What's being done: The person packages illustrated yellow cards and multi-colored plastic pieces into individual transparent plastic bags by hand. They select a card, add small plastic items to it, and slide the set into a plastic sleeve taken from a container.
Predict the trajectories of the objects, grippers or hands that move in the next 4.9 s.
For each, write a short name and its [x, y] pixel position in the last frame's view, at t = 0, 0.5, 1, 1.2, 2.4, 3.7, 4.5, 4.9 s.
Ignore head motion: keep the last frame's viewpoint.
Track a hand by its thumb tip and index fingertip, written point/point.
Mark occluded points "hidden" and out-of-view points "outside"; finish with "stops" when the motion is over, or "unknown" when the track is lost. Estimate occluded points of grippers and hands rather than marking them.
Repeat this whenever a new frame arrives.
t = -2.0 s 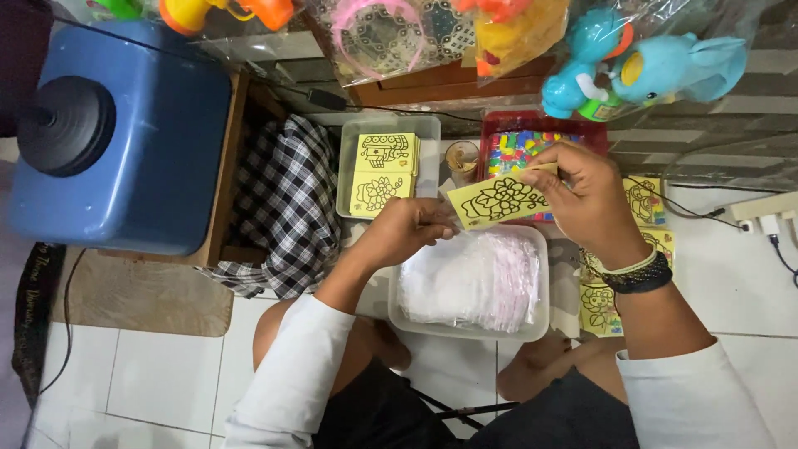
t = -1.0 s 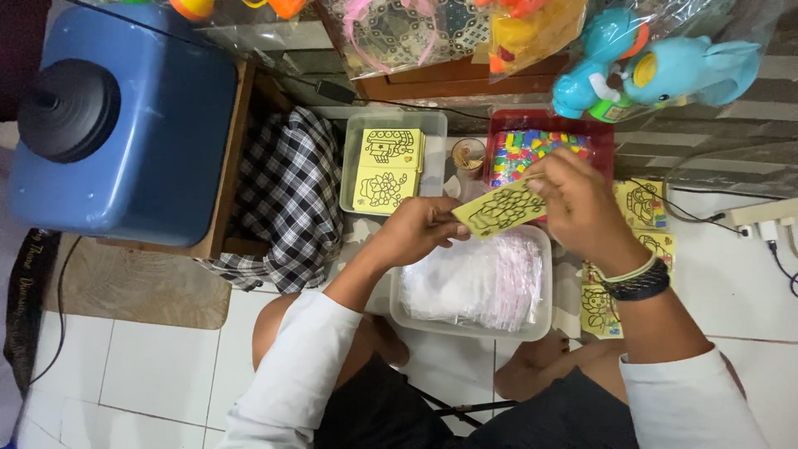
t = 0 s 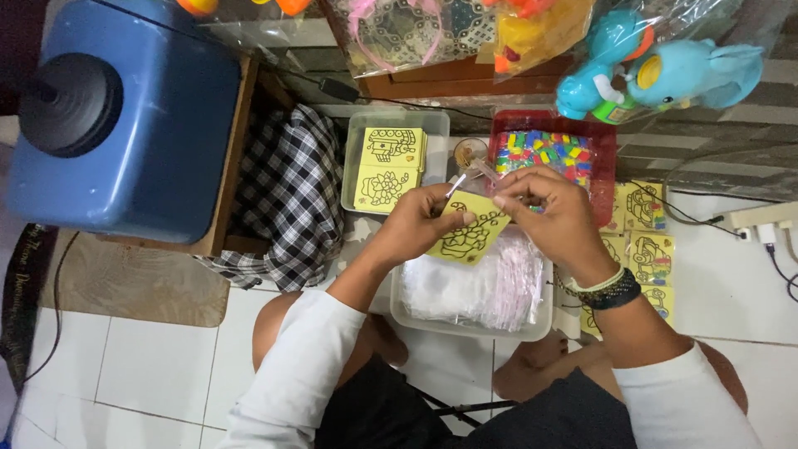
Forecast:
yellow card with grape drawing: [469, 227] [449, 203] [425, 194] [428, 194] [463, 205] [372, 159] [393, 170] [451, 194]
transparent plastic bag: [473, 215] [454, 188] [430, 177] [433, 178] [474, 194] [370, 139] [395, 149] [458, 182]
small packet of multicolored pieces: hidden hidden hidden [561, 173] [505, 183] [377, 149] [400, 163] [464, 192]
wooden toothpick: hidden hidden hidden hidden hidden hidden [490, 138] [472, 158]
left hand: [471, 223]/[472, 214] [446, 211]/[446, 200] [417, 203]/[415, 193] [423, 205]/[420, 191] [450, 219]/[447, 203] [373, 168]/[366, 157] [384, 182]/[383, 168] [439, 205]/[434, 200]
right hand: [496, 204]/[501, 200] [552, 170]/[549, 156] [549, 186]/[545, 184] [569, 161]/[559, 160] [517, 181]/[506, 170] [475, 156]/[473, 135] [505, 135]/[516, 122] [493, 155]/[497, 146]

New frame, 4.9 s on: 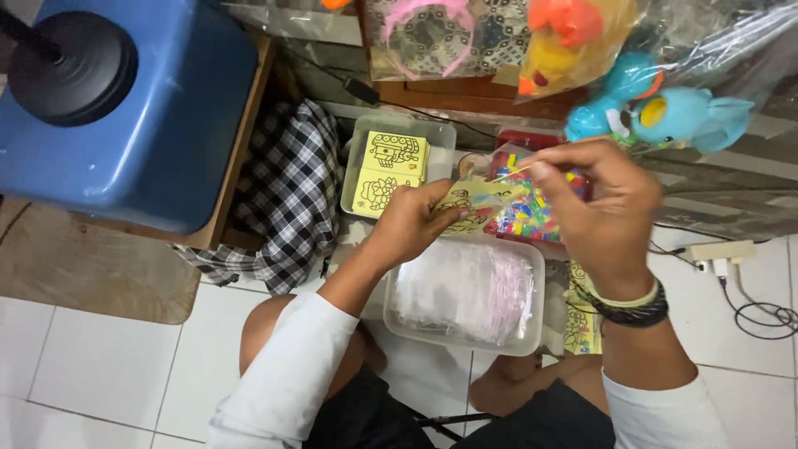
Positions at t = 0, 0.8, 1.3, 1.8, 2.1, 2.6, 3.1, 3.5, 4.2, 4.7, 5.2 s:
yellow card with grape drawing: [475, 205] [479, 212] [487, 215] [477, 215] [473, 211] [488, 216] [476, 213] [470, 206] [476, 204] [479, 201] [554, 198]
transparent plastic bag: [483, 193] [489, 192] [490, 202] [482, 201] [478, 198] [491, 195] [481, 190] [473, 197] [476, 203] [479, 201] [554, 198]
small packet of multicolored pieces: [487, 203] [485, 211] hidden hidden hidden [480, 225] [469, 224] [462, 217] [469, 211] [472, 216] [549, 217]
left hand: [461, 214]/[457, 208] [470, 226]/[478, 204] [473, 220]/[484, 186] [468, 195]/[478, 188] [459, 183]/[465, 173] [470, 203]/[455, 134] [466, 198]/[477, 175] [456, 193]/[466, 170] [449, 187]/[452, 180] [447, 193]/[448, 182] [488, 205]/[491, 186]
right hand: [534, 171]/[540, 163] [526, 199]/[534, 161] [518, 211]/[517, 204] [509, 196]/[554, 131] [503, 197]/[504, 193] [526, 175]/[512, 190] [524, 183]/[545, 138] [502, 196]/[506, 173] [507, 193]/[512, 190] [507, 193]/[517, 173] [597, 191]/[611, 180]

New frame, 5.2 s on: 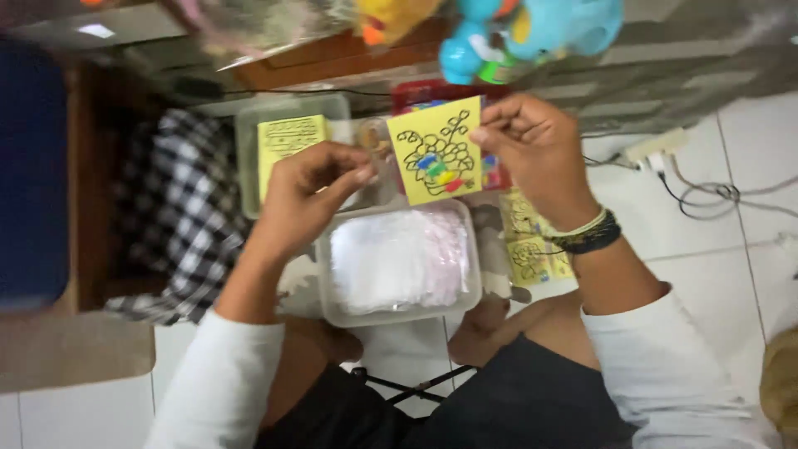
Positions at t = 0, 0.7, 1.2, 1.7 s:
yellow card with grape drawing: [436, 151] [562, 200] [545, 214] [574, 211]
transparent plastic bag: [436, 151] [562, 200] [545, 214] [574, 211]
small packet of multicolored pieces: [438, 172] [563, 210] [545, 222] [574, 218]
left hand: [369, 178]/[367, 158] [298, 209]/[302, 196] [293, 199]/[294, 194] [362, 226]/[366, 213]
right hand: [472, 132]/[482, 117] [585, 192]/[588, 187] [568, 204]/[567, 201] [582, 130]/[583, 122]

